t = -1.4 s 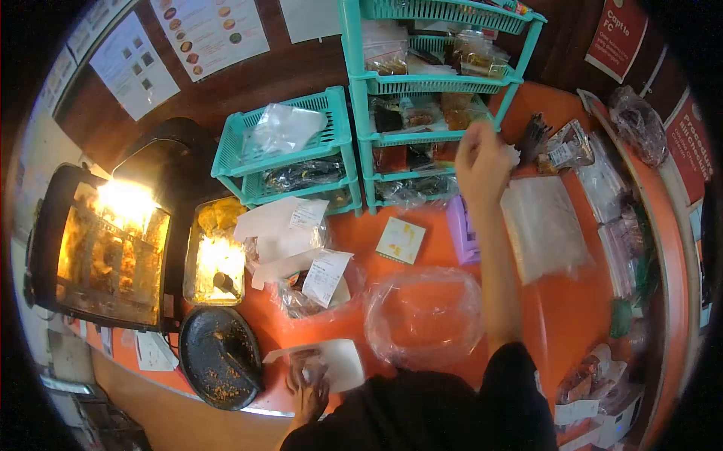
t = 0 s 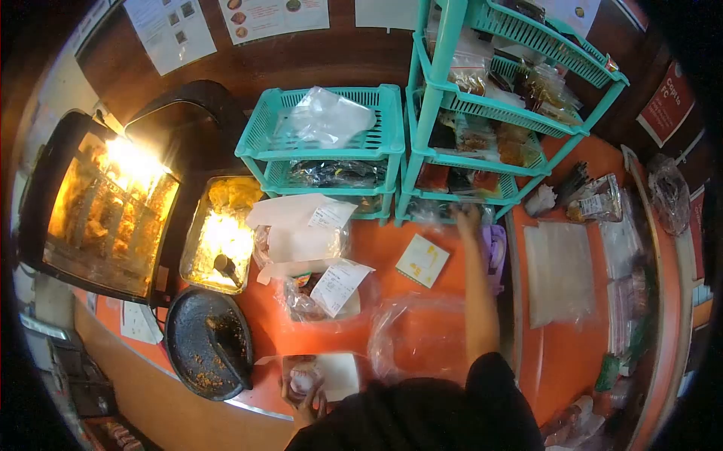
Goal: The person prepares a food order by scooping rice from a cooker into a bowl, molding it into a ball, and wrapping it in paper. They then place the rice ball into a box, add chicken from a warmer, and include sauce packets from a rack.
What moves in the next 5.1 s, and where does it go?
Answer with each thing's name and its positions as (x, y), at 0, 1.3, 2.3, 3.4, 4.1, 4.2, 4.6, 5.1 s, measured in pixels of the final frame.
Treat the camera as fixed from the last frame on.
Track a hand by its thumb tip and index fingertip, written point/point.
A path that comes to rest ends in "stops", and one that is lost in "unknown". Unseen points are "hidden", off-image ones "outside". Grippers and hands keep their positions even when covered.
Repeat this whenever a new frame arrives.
small green sauce packet: hidden (408, 253) (301, 367) hidden (284, 370) (282, 367) (294, 363) (294, 363)
left hand: (319, 396)/(318, 383) (419, 261)/(414, 235) (293, 379)/(293, 371) (293, 389)/(291, 383) (289, 390)/(286, 382) (287, 387)/(279, 377) (295, 383)/(283, 369) (287, 385)/(281, 373)
right hand: (453, 206)/(455, 205) (451, 213)/(452, 204) (313, 370)/(311, 362) (301, 373)/(291, 365) (294, 374)/(287, 365) (296, 369)/(290, 360) (321, 371)/(328, 359) (353, 345)/(359, 337)

